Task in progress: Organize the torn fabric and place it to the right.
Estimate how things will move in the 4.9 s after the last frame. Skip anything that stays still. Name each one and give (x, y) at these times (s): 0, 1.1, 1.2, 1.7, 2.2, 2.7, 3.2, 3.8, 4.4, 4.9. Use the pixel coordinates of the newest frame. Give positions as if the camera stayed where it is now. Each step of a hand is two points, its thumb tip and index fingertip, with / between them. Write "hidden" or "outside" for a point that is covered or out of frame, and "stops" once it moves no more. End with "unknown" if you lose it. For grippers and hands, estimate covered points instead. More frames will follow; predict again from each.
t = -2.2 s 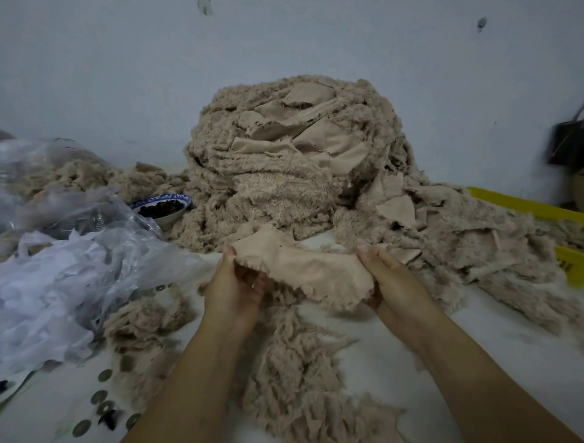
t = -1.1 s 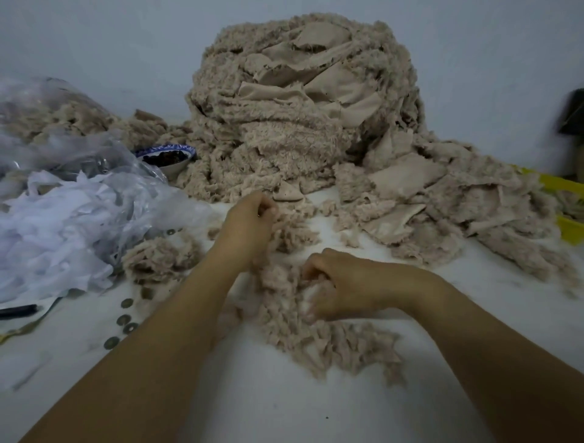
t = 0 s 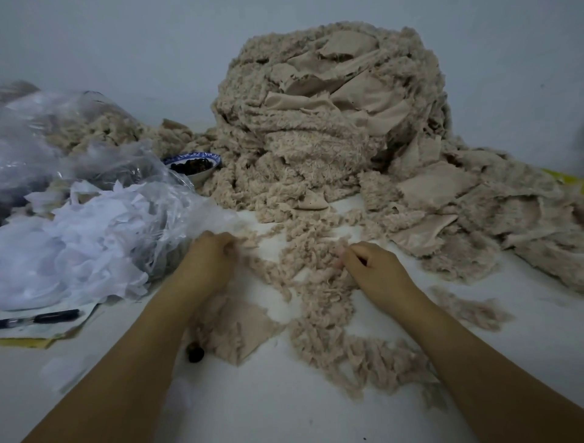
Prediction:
beige plush fabric piece: (228, 322) (327, 266) (331, 266) (353, 260) (334, 254) (333, 248) (296, 269) (334, 255) (338, 251) (346, 249)
ragged beige fabric scrap strip: (327, 324) (355, 347) stops
left hand: (227, 249)/(240, 244) (305, 214)/(320, 213) (316, 220)/(331, 220) (351, 248)/(360, 232) (314, 222)/(332, 225) (299, 215)/(316, 228) (269, 208)/(286, 214) (295, 195)/(338, 211) (317, 219)/(344, 221) (340, 236)/(341, 229)
right hand: (342, 248)/(342, 270) (342, 232)/(332, 243) (337, 235)/(330, 226) (372, 211)/(345, 232) (366, 209)/(351, 223) (361, 214)/(356, 213) (393, 204)/(383, 196) (350, 219)/(337, 230) (365, 206)/(343, 208) (357, 212)/(351, 213)

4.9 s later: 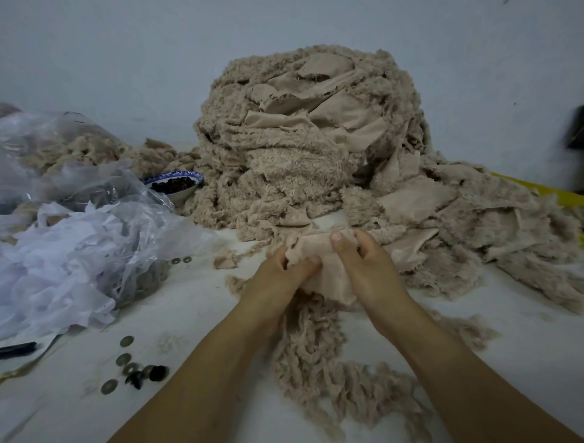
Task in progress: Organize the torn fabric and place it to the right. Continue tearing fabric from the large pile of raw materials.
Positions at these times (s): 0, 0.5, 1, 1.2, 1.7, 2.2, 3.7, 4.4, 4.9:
beige plush fabric piece: (324, 267) (325, 253) (312, 271) (309, 277) (402, 224) (414, 200) stops
beige plush fabric piece: hidden hidden hidden (281, 219) (281, 219) (281, 219) (305, 230) (297, 246) (313, 233)
left hand: (318, 253)/(320, 246) (265, 222)/(295, 239) (313, 257)/(329, 255) (306, 239)/(313, 238) (298, 231)/(317, 232) (332, 251)/(322, 276) (347, 263)/(355, 253) (302, 234)/(316, 239) (339, 252)/(353, 266)
right hand: (333, 228)/(330, 229) (344, 221)/(334, 231) (311, 278)/(297, 255) (340, 244)/(331, 252) (414, 204)/(400, 192) (361, 251)/(341, 242) (340, 239)/(326, 241) (306, 278)/(304, 285) (328, 232)/(312, 246)

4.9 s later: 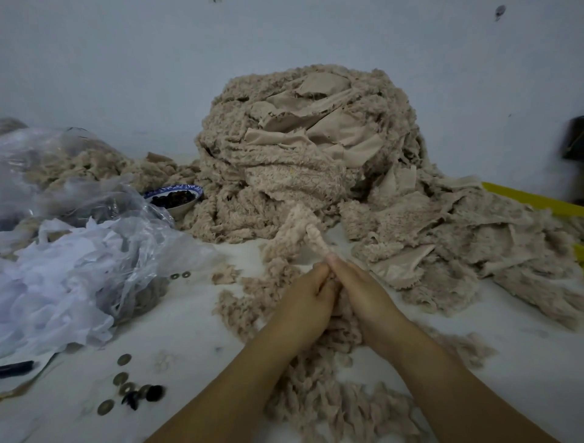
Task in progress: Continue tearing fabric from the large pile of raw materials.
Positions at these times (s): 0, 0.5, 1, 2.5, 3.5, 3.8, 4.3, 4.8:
beige plush fabric piece: (310, 251) (304, 288) (325, 296) (338, 307) (316, 309) (328, 286) (342, 281) (332, 293)
left hand: (336, 270)/(350, 283) (315, 252)/(319, 266) (301, 231)/(310, 237) (334, 271)/(332, 284) (296, 247)/(315, 256) (256, 259)/(257, 256) (335, 272)/(313, 300) (321, 257)/(311, 286)
right hand: (325, 250)/(309, 262) (303, 279)/(319, 296) (319, 255)/(326, 278) (337, 252)/(326, 262) (312, 264)/(331, 287) (348, 244)/(338, 237) (372, 234)/(350, 239) (374, 248)/(362, 257)

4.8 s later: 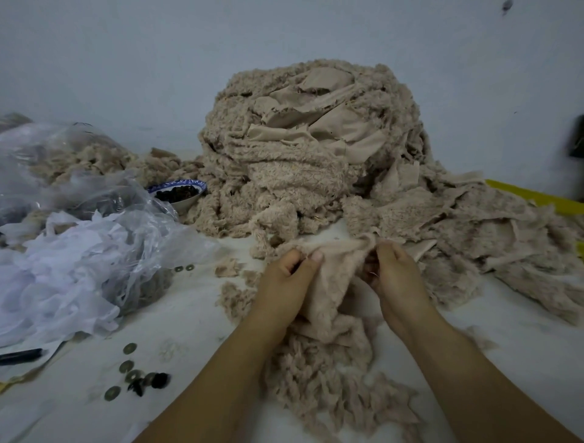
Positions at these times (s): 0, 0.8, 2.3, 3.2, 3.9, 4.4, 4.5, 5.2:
beige plush fabric piece: (333, 285) (336, 285) (310, 284) (318, 273) (406, 211) stops
beige plush fabric piece: (275, 225) (275, 225) (275, 225) (275, 225) (300, 235) (295, 250) (296, 255) (334, 279)
left hand: (322, 249)/(312, 278) (323, 247)/(337, 263) (306, 236)/(319, 245) (311, 254)/(323, 270) (324, 268)/(343, 263) (289, 263)/(285, 262) (284, 257)/(287, 265) (327, 249)/(322, 258)
right hand: (375, 242)/(363, 250) (342, 242)/(328, 242) (322, 257)/(337, 274) (324, 261)/(324, 271) (345, 238)/(323, 247) (343, 249)/(329, 257) (338, 252)/(324, 260) (336, 251)/(328, 258)

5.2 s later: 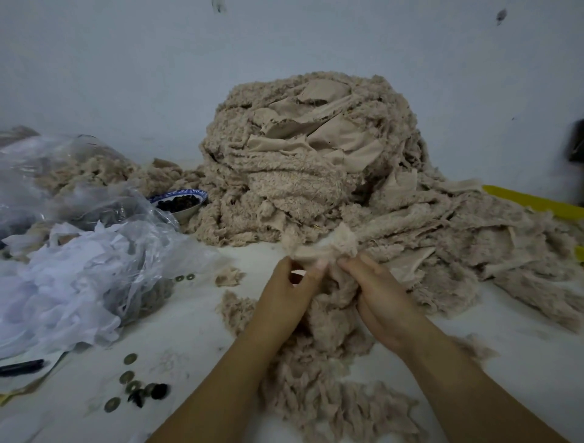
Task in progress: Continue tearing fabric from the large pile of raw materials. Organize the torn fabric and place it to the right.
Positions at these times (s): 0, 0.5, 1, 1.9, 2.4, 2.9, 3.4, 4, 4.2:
beige plush fabric piece: (332, 288) (329, 301) (341, 293) (317, 275) (310, 274) (313, 278) (305, 277) (304, 256) (286, 262)
left hand: (325, 258)/(321, 266) (314, 254)/(336, 273) (312, 252)/(340, 271) (282, 243)/(297, 240) (268, 240)/(282, 234) (265, 235)/(285, 240) (291, 244)/(301, 242) (265, 242)/(255, 242) (273, 243)/(283, 249)
right hand: (334, 259)/(326, 267) (327, 260)/(323, 255) (373, 233)/(351, 240) (339, 243)/(316, 246) (330, 251)/(312, 256) (327, 260)/(325, 275) (326, 250)/(333, 263) (348, 252)/(334, 253) (337, 241)/(344, 229)

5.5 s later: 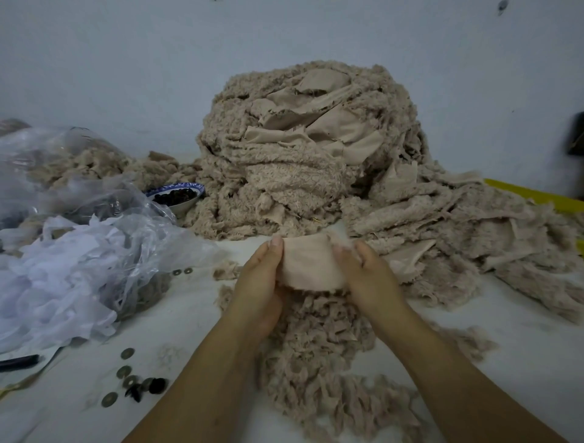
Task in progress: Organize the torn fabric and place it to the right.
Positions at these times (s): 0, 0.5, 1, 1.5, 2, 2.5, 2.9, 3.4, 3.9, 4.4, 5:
beige plush fabric piece: (310, 263) (305, 260) (322, 262) (313, 263) (320, 281) (375, 241) (418, 252) stops
beige plush fabric piece: hidden hidden hidden hidden hidden (293, 228) (293, 228) (297, 223) (293, 223) (327, 240) (325, 250)
left hand: (280, 235)/(301, 243) (283, 236)/(303, 235) (295, 255)/(296, 237) (284, 250)/(292, 250) (302, 244)/(305, 272) (322, 265)/(331, 265) (329, 278)/(318, 307) (299, 234)/(296, 234) (299, 236)/(294, 235) (346, 267)/(358, 274) (321, 232)/(340, 257)
right hand: (332, 241)/(333, 259) (339, 239)/(332, 251) (355, 231)/(326, 243) (356, 229)/(337, 250) (332, 265)/(314, 263) (383, 217)/(364, 216) (344, 248)/(329, 259) (336, 258)/(322, 271) (339, 257)/(326, 273) (355, 238)/(351, 272) (335, 254)/(344, 280)

